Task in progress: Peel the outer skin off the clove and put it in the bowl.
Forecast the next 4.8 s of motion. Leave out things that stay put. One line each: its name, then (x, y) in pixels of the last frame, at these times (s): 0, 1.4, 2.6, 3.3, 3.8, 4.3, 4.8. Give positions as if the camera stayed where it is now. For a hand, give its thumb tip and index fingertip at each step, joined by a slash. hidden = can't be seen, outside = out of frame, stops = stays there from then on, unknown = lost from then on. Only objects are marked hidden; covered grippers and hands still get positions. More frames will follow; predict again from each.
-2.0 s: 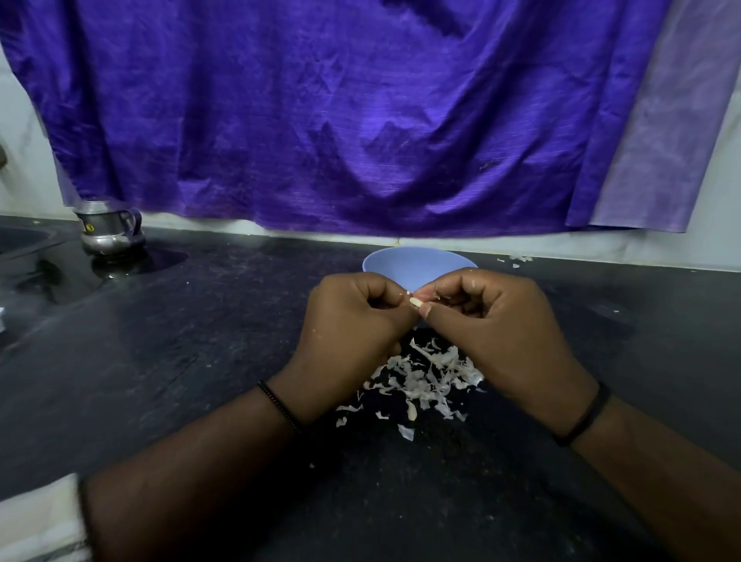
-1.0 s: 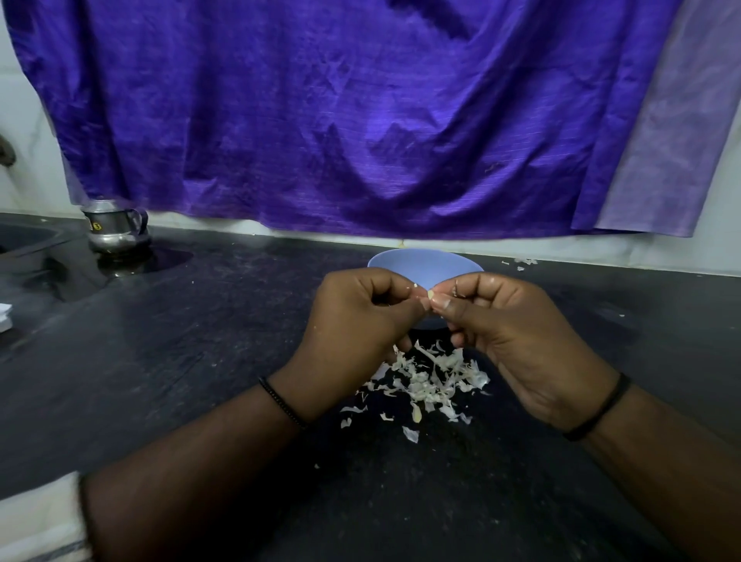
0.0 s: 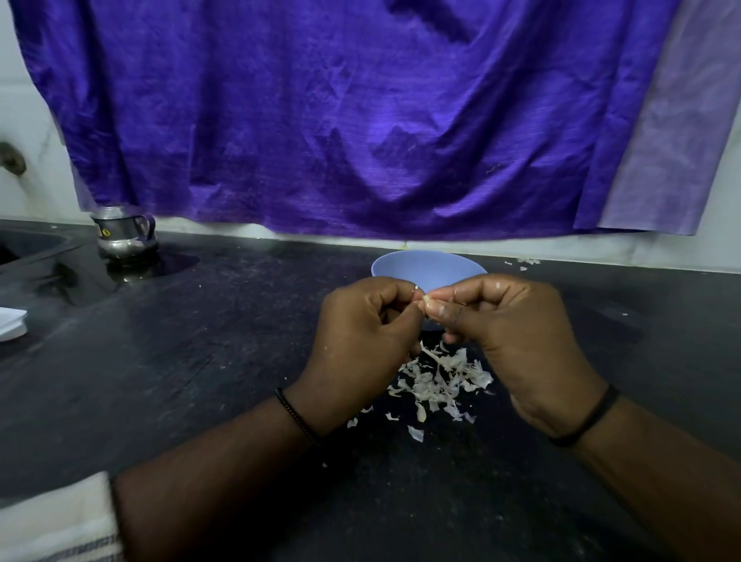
small garlic clove: (424, 301) (433, 298) (471, 278) (420, 281) hidden hidden hidden
left hand: (420, 300)/(428, 307) (426, 299)/(427, 306) (392, 323)/(392, 335) (393, 330)/(395, 341) (397, 335)/(388, 342) (380, 310)/(362, 327) (410, 306)/(406, 319)
right hand: (428, 305)/(431, 300) (440, 292)/(427, 291) (466, 283)/(462, 270) (455, 229)/(457, 244) (415, 358)/(429, 357) (354, 373)/(358, 375) (421, 329)/(428, 327)

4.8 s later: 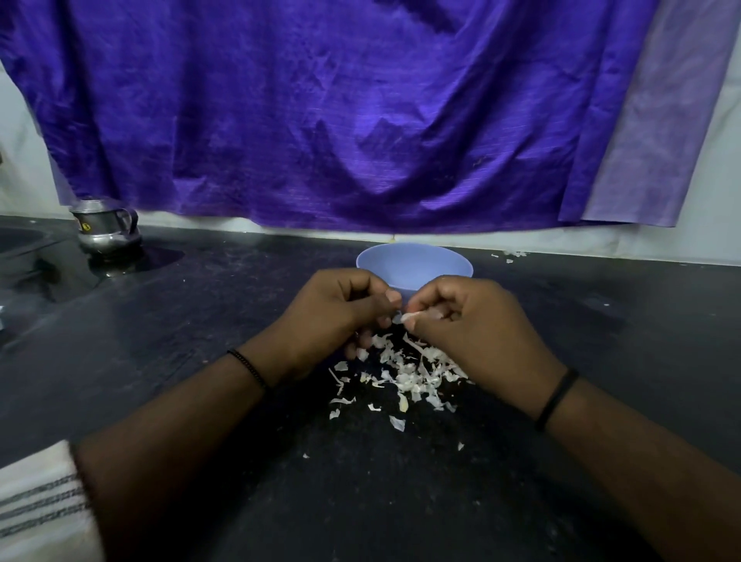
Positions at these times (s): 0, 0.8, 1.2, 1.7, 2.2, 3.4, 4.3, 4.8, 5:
small garlic clove: (410, 316) (407, 298) (403, 295) (406, 301) (418, 295) (420, 284) (404, 299) (410, 281) (409, 279)
left hand: (393, 298)/(389, 311) (404, 299)/(401, 311) (396, 294)/(388, 319) (403, 302)/(394, 323) (403, 298)/(408, 308) (404, 300)/(409, 295) (394, 299)/(399, 304) (395, 286)/(403, 286) (399, 285)/(404, 282)
right hand: (403, 321)/(410, 318) (413, 295)/(413, 296) (410, 298)/(403, 299) (413, 300)/(408, 304) (419, 292)/(418, 301) (418, 283)/(423, 280) (410, 299)/(407, 302) (415, 284)/(411, 275) (411, 290)/(411, 268)

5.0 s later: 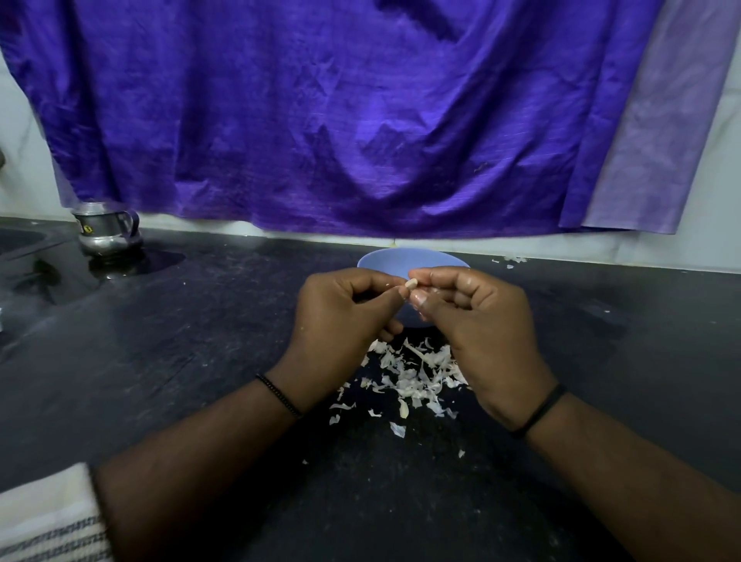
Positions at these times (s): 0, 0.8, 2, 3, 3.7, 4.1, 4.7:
small garlic clove: (411, 284) (416, 299) (420, 278) (416, 280) (411, 283) (428, 283) (420, 296)
left hand: (401, 290)/(406, 287) (404, 297)/(411, 296) (417, 273)/(418, 302) (405, 270)/(415, 306) (405, 278)/(410, 311) (410, 283)/(409, 299) (413, 298)/(409, 292)
right hand: (413, 295)/(413, 274) (409, 305)/(417, 294) (421, 276)/(423, 285) (422, 280)/(419, 282) (415, 289)/(417, 290) (436, 278)/(436, 278) (423, 297)/(416, 305)

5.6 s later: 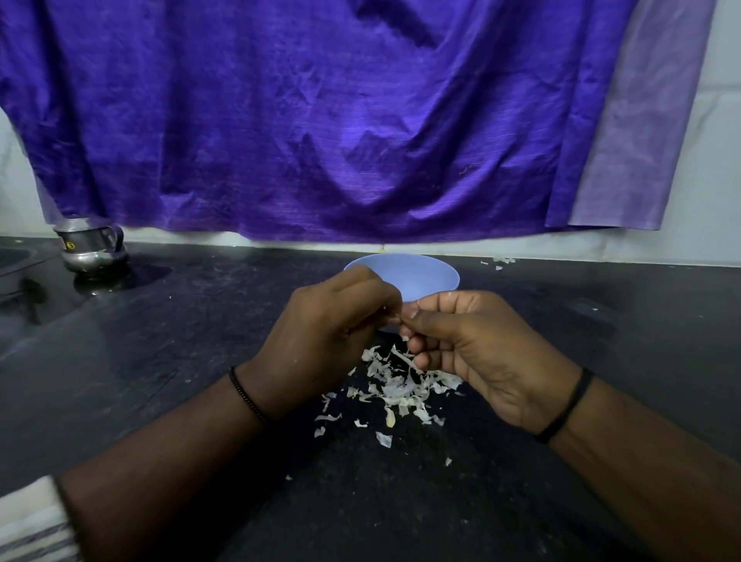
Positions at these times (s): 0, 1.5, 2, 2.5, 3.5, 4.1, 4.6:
small garlic clove: (402, 311) (408, 280) (402, 291) (397, 287) (420, 268) (411, 282) (407, 285)
left hand: (380, 312)/(391, 309) (393, 286)/(398, 279) (391, 293)/(400, 294) (387, 290)/(397, 293) (380, 293)/(388, 296) (403, 291)/(404, 281) (399, 294)/(405, 281)
right hand: (399, 316)/(393, 323) (413, 288)/(409, 281) (408, 294)/(401, 293) (404, 290)/(396, 291) (420, 275)/(409, 269) (420, 276)/(407, 288) (413, 284)/(406, 287)

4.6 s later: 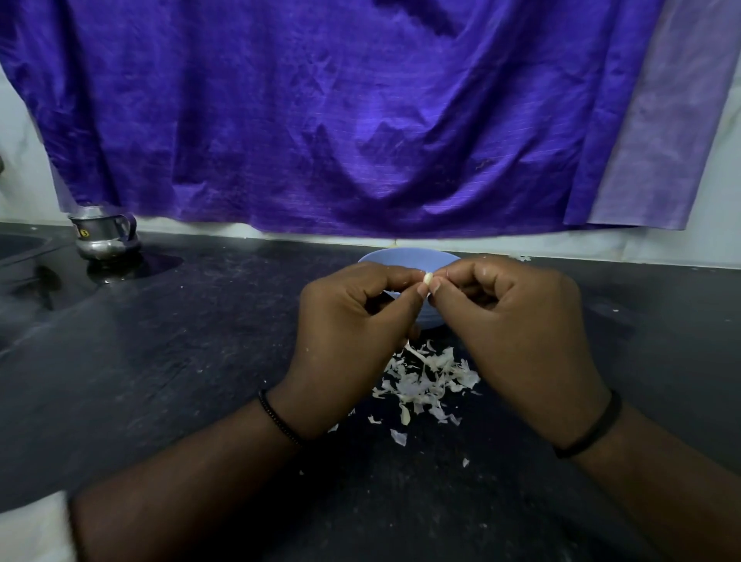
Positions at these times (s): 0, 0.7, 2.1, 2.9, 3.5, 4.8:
left hand: (418, 288)/(425, 274) (419, 285)/(425, 277) (426, 289)/(430, 294) (421, 291)/(430, 298) (410, 291)/(421, 295) (411, 293)/(417, 298)
right hand: (434, 278)/(425, 280) (432, 278)/(426, 287) (430, 284)/(434, 293) (439, 289)/(440, 297) (424, 293)/(425, 288) (428, 291)/(417, 280)

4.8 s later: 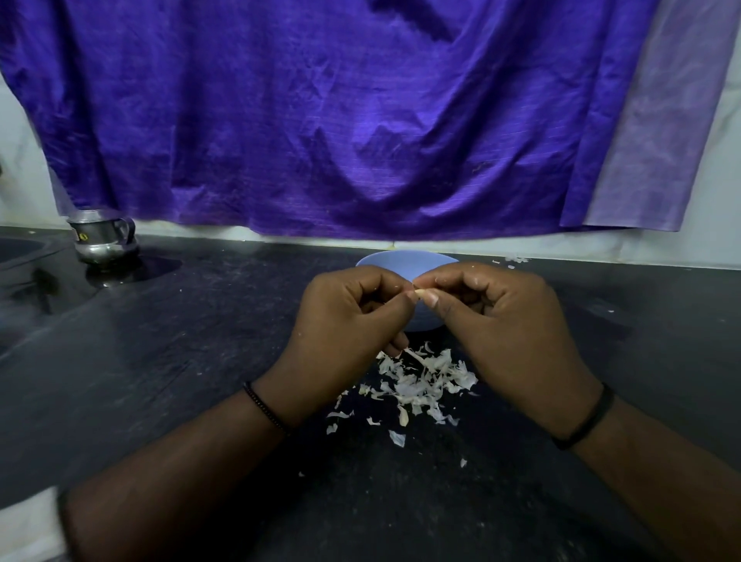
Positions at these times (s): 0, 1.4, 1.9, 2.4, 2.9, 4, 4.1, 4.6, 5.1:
small garlic clove: (419, 293) (420, 300) (421, 309) (420, 309) (420, 315) (414, 310) (411, 310) (409, 302) (410, 312)
left hand: (409, 296)/(415, 301) (406, 300)/(410, 301) (411, 311)/(412, 319) (412, 315)/(413, 321) (404, 306)/(404, 310) (407, 306)/(408, 315) (402, 307)/(408, 316) (398, 302)/(401, 308) (399, 310)/(402, 318)
right hand: (425, 294)/(414, 283) (425, 304)/(427, 286) (421, 314)/(420, 299) (422, 314)/(421, 302) (425, 321)/(422, 307) (418, 315)/(417, 306) (416, 314)/(415, 304) (419, 302)/(410, 289) (416, 316)/(416, 314)

